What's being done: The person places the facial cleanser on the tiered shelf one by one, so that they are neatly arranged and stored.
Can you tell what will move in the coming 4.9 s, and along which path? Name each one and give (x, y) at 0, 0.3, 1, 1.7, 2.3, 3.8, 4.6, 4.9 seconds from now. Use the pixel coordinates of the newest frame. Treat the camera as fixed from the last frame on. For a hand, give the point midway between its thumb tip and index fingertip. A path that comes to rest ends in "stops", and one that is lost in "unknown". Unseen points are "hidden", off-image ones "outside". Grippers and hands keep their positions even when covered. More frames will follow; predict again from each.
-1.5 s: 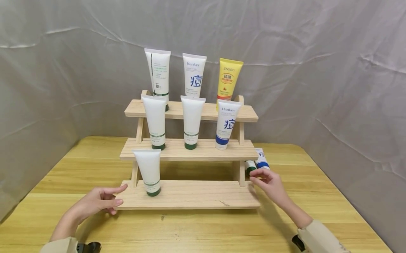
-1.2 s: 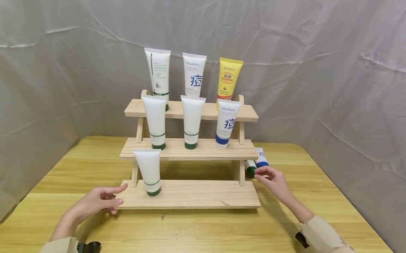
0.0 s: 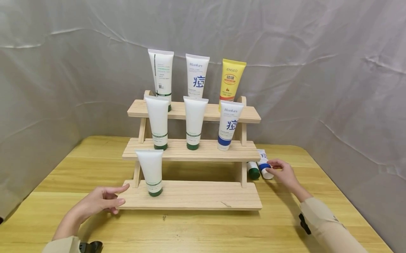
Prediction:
white cleanser tube with blue band: (264, 164) (264, 164) (264, 164) (264, 163) (266, 163) (286, 160) (281, 159) (274, 161)
right hand: (268, 165) (267, 163) (264, 162) (262, 165) (266, 164) (285, 161) (275, 164) (268, 166)

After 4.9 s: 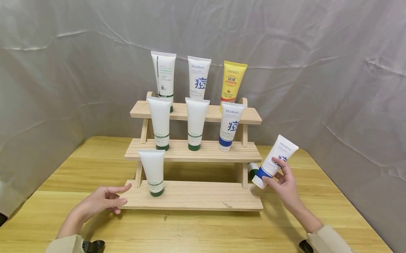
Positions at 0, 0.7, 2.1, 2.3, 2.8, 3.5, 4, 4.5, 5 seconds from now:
white cleanser tube with blue band: (275, 162) (253, 161) (209, 166) (203, 167) (194, 168) (191, 171) stops
right hand: (269, 167) (246, 170) (204, 175) (199, 175) (191, 177) (190, 181) (193, 184) (200, 185) (210, 188)

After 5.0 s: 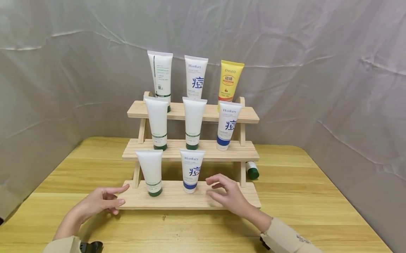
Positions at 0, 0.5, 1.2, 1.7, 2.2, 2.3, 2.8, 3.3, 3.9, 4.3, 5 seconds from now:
white cleanser tube with green cap: (251, 167) (251, 167) (251, 167) (251, 167) (251, 167) (251, 167) (251, 167) (251, 166) (251, 167) (251, 167) (266, 156)
right hand: (209, 187) (229, 185) (249, 184) (256, 179) (259, 170) (258, 169) (255, 166) (250, 166) (248, 167) (249, 166) (262, 160)

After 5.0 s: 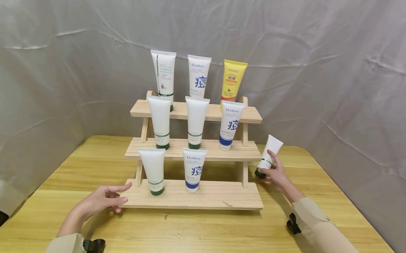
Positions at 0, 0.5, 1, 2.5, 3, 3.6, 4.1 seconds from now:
white cleanser tube with green cap: (269, 156) (272, 158) (276, 158) (251, 164) (238, 166) (228, 168) (230, 170)
right hand: (264, 160) (268, 162) (271, 163) (243, 173) (232, 175) (224, 178) (225, 181)

